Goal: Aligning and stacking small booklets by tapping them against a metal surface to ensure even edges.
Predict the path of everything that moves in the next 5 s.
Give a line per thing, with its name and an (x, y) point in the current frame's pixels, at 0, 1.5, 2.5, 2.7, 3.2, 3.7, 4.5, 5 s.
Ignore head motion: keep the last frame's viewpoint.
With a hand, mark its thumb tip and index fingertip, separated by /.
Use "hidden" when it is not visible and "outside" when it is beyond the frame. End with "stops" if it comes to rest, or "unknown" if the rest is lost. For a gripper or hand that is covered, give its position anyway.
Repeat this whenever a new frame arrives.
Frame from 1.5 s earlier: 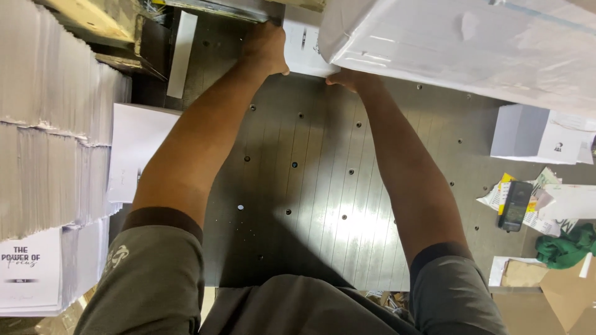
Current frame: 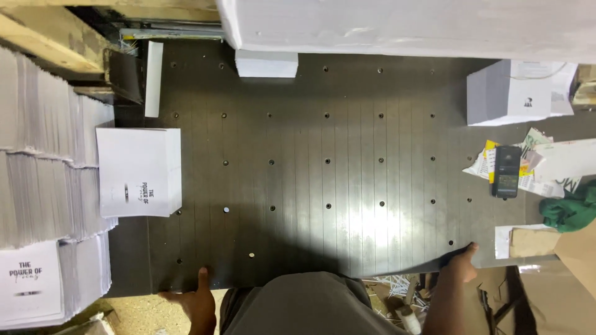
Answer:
small booklet stack with title cover: (266, 61) (266, 61) (266, 61) (262, 61) (265, 57) (321, 185) (377, 273) (417, 232)
left hand: (204, 269)/(159, 297) (209, 263)/(214, 284) (267, 134)/(269, 117) (270, 97)/(269, 87) (249, 60)/(240, 48) (305, 183)/(303, 164) (337, 223)/(342, 260) (400, 231)/(390, 210)
right hand: (476, 243)/(463, 266) (475, 244)/(464, 262) (296, 121)/(295, 114) (290, 91)/(293, 95) (292, 62)/(302, 63) (339, 200)/(354, 188) (372, 277)/(391, 276) (443, 237)/(459, 222)

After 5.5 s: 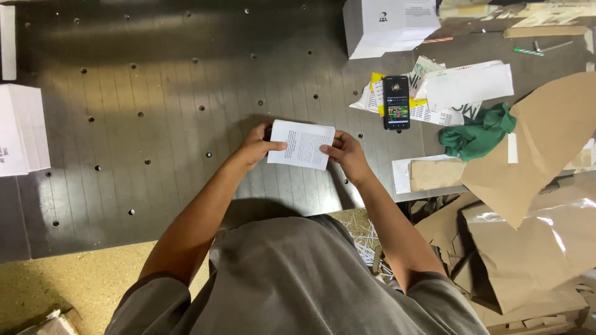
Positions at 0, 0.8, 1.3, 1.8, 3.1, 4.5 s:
small booklet stack with title cover: (301, 144) (309, 141) (346, 102) outside outside (432, 19)
left hand: (290, 149)/(280, 126) (285, 156)/(276, 120) (333, 104)/(327, 78) outside (345, 6)/(330, 23) (380, 40)/(352, 47)
right hand: (316, 147)/(321, 134) (328, 156)/(332, 126) (355, 130)/(365, 115) (437, 21)/(435, 26) (464, 41)/(462, 48) (474, 32)/(436, 35)

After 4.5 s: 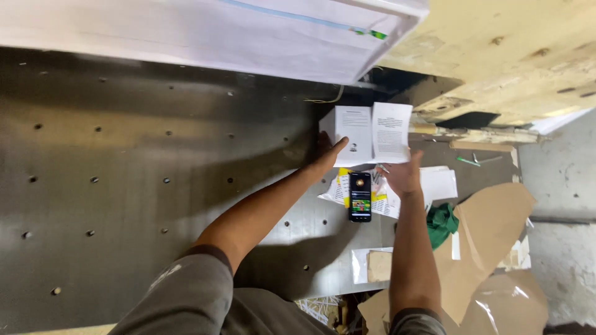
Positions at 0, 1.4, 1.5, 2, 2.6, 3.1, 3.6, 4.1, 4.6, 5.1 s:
small booklet stack with logo page: hidden (145, 74) (136, 77) (136, 214) (186, 217) (177, 221) (206, 221) (350, 143) (364, 128) (358, 131)
left hand: (346, 137)/(322, 133) (79, 79)/(56, 51) (78, 98)/(66, 73) (98, 188)/(106, 215) (143, 233)/(143, 203) (146, 231)/(139, 189) (182, 224)/(182, 205) (340, 131)/(337, 112) (367, 110)/(355, 99) (357, 114)/(351, 103)
right hand: (424, 148)/(394, 141) (172, 66)/(183, 73) (155, 87)/(172, 94) (138, 233)/(117, 227) (173, 243)/(195, 222) (184, 245)/(209, 216) (217, 244)/(230, 232) (346, 177)/(343, 181) (364, 150)/(357, 155) (363, 149)/(353, 161)

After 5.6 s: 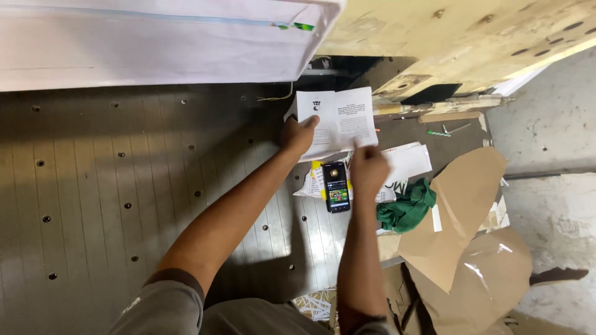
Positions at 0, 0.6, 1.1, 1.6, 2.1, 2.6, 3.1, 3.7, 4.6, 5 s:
larger untrimmed booklet stack with title cover: outside outside outside outside outside outside outside outside outside (28, 295)
left hand: (319, 116)/(300, 120) (323, 117)/(298, 119) (321, 104)/(293, 116) (186, 244)/(191, 248) outside outside outside outside outside (23, 316)/(1, 274)
right hand: (351, 141)/(355, 151) (354, 115)/(357, 121) (368, 109)/(357, 122) (317, 200)/(308, 208) (111, 256)/(116, 256) outside outside/(2, 253) outside/(9, 306) outside/(44, 315) (20, 311)/(63, 262)

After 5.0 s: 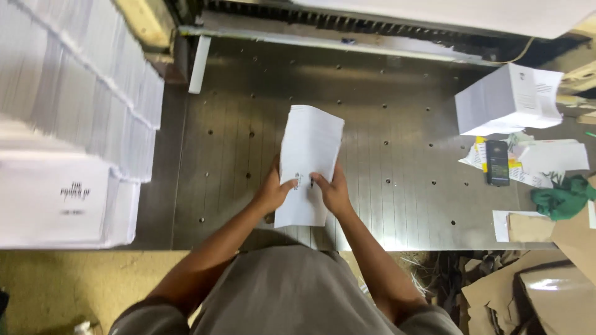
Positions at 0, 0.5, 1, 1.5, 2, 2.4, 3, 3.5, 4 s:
larger untrimmed booklet stack with title cover: (308, 166) (303, 189) (320, 184) (328, 188) (329, 185) (325, 186) (370, 195) (378, 189) (388, 185)
left hand: (297, 182)/(285, 152) (292, 194)/(277, 154) (301, 199)/(289, 154) (304, 207)/(292, 162) (307, 205)/(295, 163) (304, 200)/(301, 164) (349, 204)/(342, 194) (355, 203)/(345, 188) (356, 201)/(350, 181)
right hand: (309, 172)/(327, 151) (307, 188)/(327, 167) (317, 202)/(343, 165) (327, 202)/(342, 172) (330, 201)/(341, 169) (328, 198)/(337, 179) (357, 204)/(352, 189) (374, 198)/(363, 184) (384, 197)/(383, 179)

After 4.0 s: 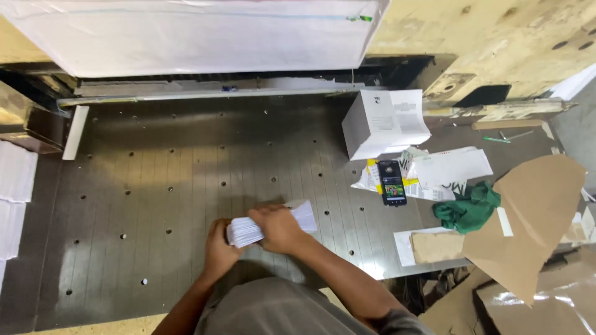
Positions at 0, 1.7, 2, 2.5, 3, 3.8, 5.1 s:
larger untrimmed booklet stack with title cover: (271, 224) (200, 244) (189, 215) (197, 124) (208, 124) (208, 124) (168, 231)
right hand: (256, 240)/(251, 222) (208, 266)/(227, 237) (199, 222)/(218, 218) (222, 130)/(237, 129) (235, 110)/(246, 112) (230, 103)/(245, 108) (164, 241)/(188, 212)

